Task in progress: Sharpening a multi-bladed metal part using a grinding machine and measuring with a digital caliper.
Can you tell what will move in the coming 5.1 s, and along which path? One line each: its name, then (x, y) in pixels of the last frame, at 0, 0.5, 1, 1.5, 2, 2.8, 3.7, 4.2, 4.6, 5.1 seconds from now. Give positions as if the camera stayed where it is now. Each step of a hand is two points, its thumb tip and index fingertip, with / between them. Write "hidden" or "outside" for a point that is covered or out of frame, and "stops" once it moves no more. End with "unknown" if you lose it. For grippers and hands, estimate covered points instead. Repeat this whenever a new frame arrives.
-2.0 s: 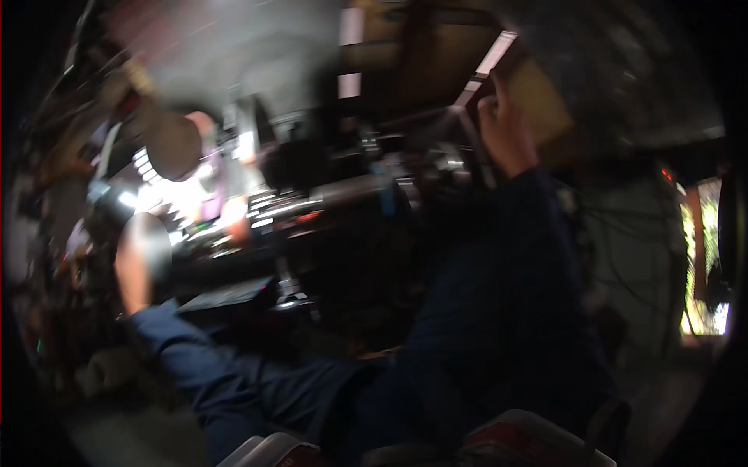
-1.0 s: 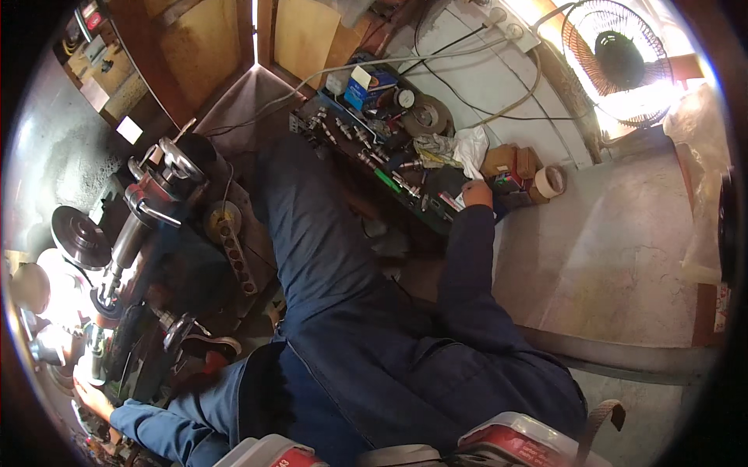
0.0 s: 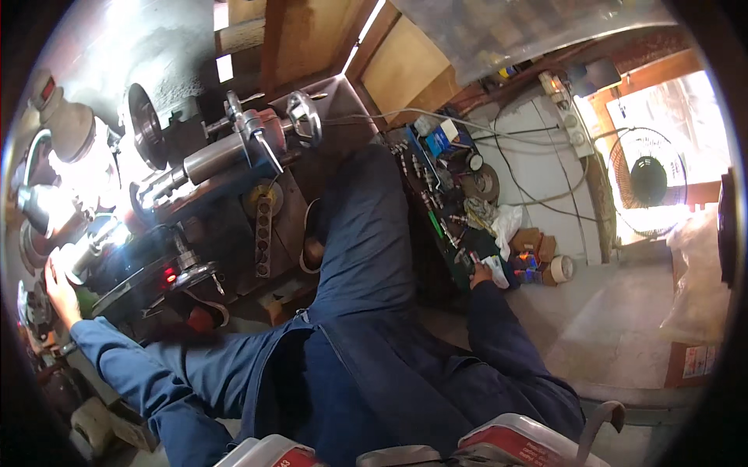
green digital caliper: hidden hidden (458, 109) (283, 128) (269, 86) (380, 73) (338, 46) (240, 126) (176, 229) (129, 259)
left hand: (54, 258)/(54, 249) (56, 252)/(58, 241) (62, 253)/(60, 247) (64, 256)/(59, 249) (63, 266)/(56, 261) (64, 251)/(59, 254) (64, 255)/(58, 257) (66, 263)/(56, 262) (67, 270)/(57, 265) (67, 269)/(56, 265)
right hand: (476, 271)/(477, 256) (499, 258)/(499, 254) (485, 131)/(505, 118) (327, 149)/(363, 107) (275, 128)/(302, 99) (345, 101)/(361, 108) (327, 79)/(354, 83) (239, 171)/(257, 140) (180, 263)/(185, 231) (137, 292)/(141, 289)

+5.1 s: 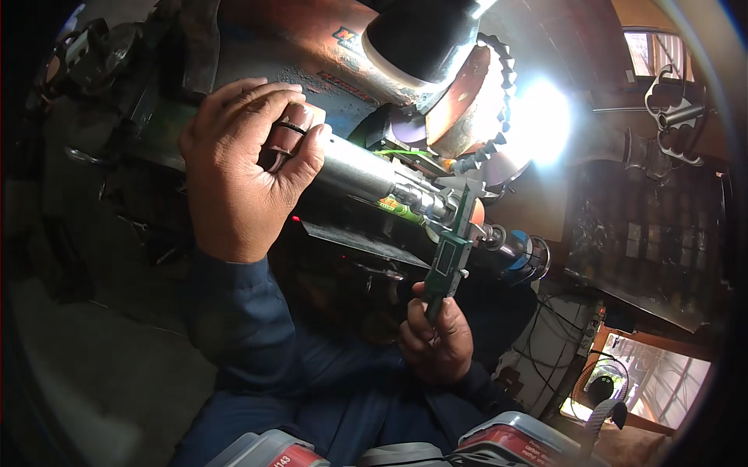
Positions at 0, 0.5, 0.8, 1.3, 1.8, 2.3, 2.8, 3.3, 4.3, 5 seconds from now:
green digital caliper: (450, 257) (433, 247) (430, 244) (429, 242) (432, 240) (434, 240) (432, 241) (434, 240) (433, 241) (453, 253)
right hand: (452, 304)/(416, 283) (438, 281)/(386, 281) (441, 280)/(394, 304) (438, 278)/(395, 307) (445, 274)/(403, 311) (446, 274)/(405, 311) (445, 275)/(402, 312) (445, 274)/(404, 313) (442, 276)/(401, 314) (448, 290)/(403, 323)

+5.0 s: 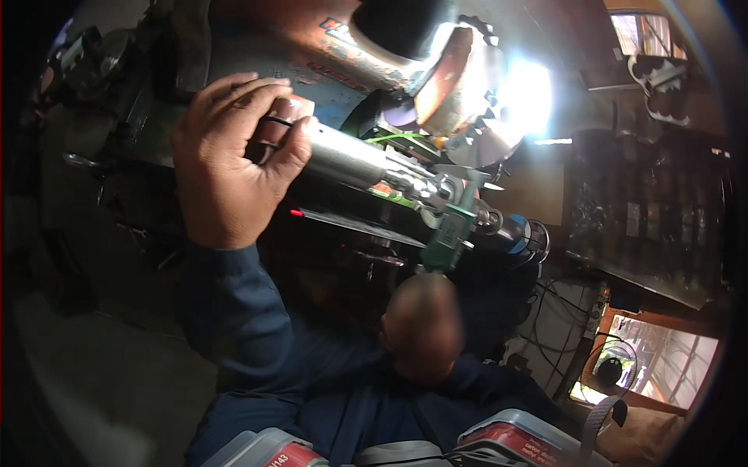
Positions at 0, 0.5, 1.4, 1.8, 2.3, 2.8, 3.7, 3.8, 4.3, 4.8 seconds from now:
green digital caliper: (450, 230) (583, 306) (479, 361) hidden hidden hidden hidden hidden hidden hidden
left hand: (301, 119)/(285, 86) (231, 63)/(233, 43) (169, 17)/(171, 10) (235, 35)/(234, 23) (285, 34)/(275, 19) (283, 34)/(266, 29) (284, 35)/(269, 42) (287, 34)/(271, 42) (281, 38)/(276, 24) (277, 41)/(273, 29)
right hand: (447, 269)/(404, 304) (569, 324)/(566, 312) (482, 359)/(478, 369) (473, 359)/(474, 361) (512, 281)/(513, 276) (382, 265)/(361, 232) (382, 262)/(360, 234) (380, 262)/(361, 235) (379, 259)/(355, 231) (385, 259)/(355, 230)

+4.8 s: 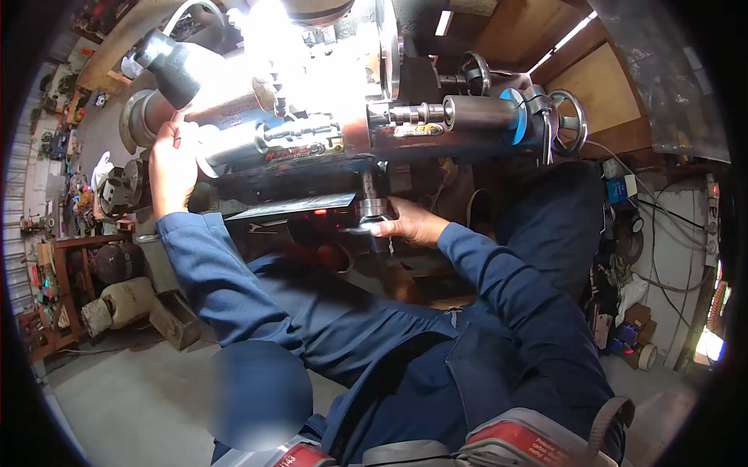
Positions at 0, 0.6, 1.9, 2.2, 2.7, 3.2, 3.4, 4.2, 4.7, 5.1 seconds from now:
left hand: (188, 124)/(189, 115) (184, 124)/(188, 120) (185, 124)/(183, 122) (184, 130)/(182, 131) (179, 129)/(177, 120) (183, 125)/(181, 121) (185, 123)/(182, 120) (187, 122)/(184, 116) (191, 114)/(182, 112) (193, 113)/(181, 121)
right hand: (375, 229)/(362, 210) (374, 230)/(363, 208) (459, 221)/(453, 171) (591, 113)/(587, 93) (407, 229)/(391, 205) (373, 243)/(367, 211) (373, 242)/(367, 212) (594, 130)/(597, 97) (537, 133)/(550, 102) (537, 137)/(549, 107)

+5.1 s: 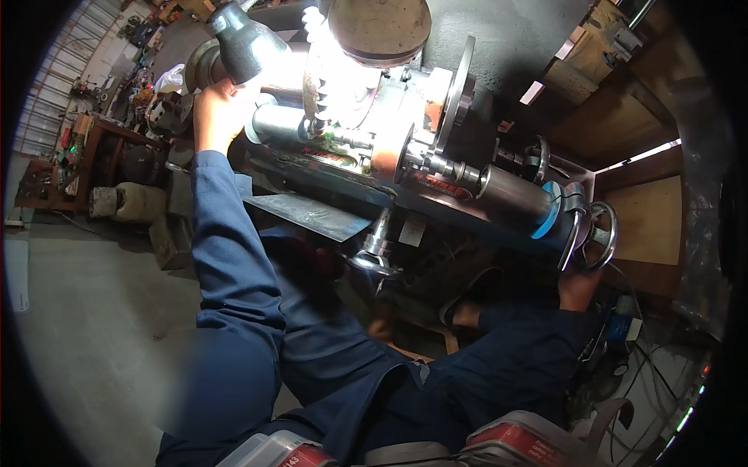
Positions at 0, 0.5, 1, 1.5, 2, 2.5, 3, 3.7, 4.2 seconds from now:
steel camshaft: (392, 153) (390, 150) (387, 147) (394, 150) (397, 157) (395, 154) (397, 149) (406, 148) (388, 158)
left hand: (258, 81)/(246, 82) (249, 84)/(241, 78) (242, 96)/(240, 89) (242, 96)/(239, 90) (247, 97)/(242, 89) (243, 96)/(239, 90) (246, 93)/(242, 88) (246, 92)/(240, 87) (236, 101)/(235, 93)

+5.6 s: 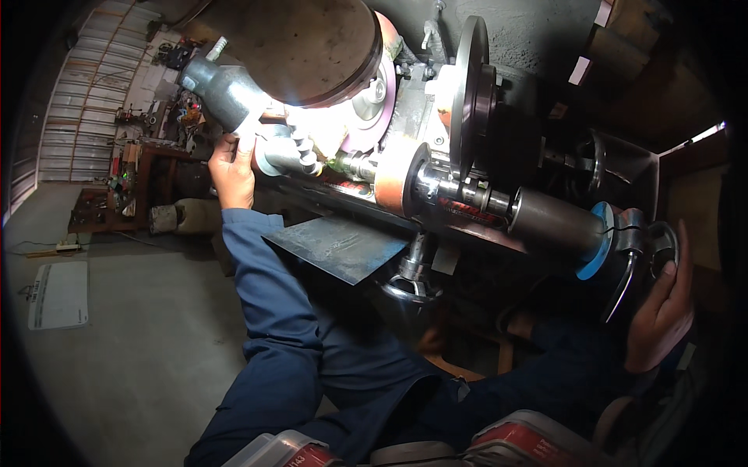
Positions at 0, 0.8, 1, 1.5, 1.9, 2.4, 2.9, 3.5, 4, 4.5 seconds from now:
large spoked chrome handwheel: (660, 263) (656, 271) (662, 279) (658, 273) (661, 282) (656, 268) (654, 261) (660, 265) stops
steel camshaft: (406, 179) (407, 183) (416, 181) (415, 190) (418, 197) (411, 181) stops
right hand: (678, 261)/(682, 221) (667, 219)/(658, 218) (659, 236)/(656, 232) (640, 248)/(638, 247) (639, 257)/(638, 256) (647, 227)/(647, 227) (674, 229)/(671, 213) (674, 255)/(680, 222) (644, 298)/(660, 281) (641, 273)/(657, 265)

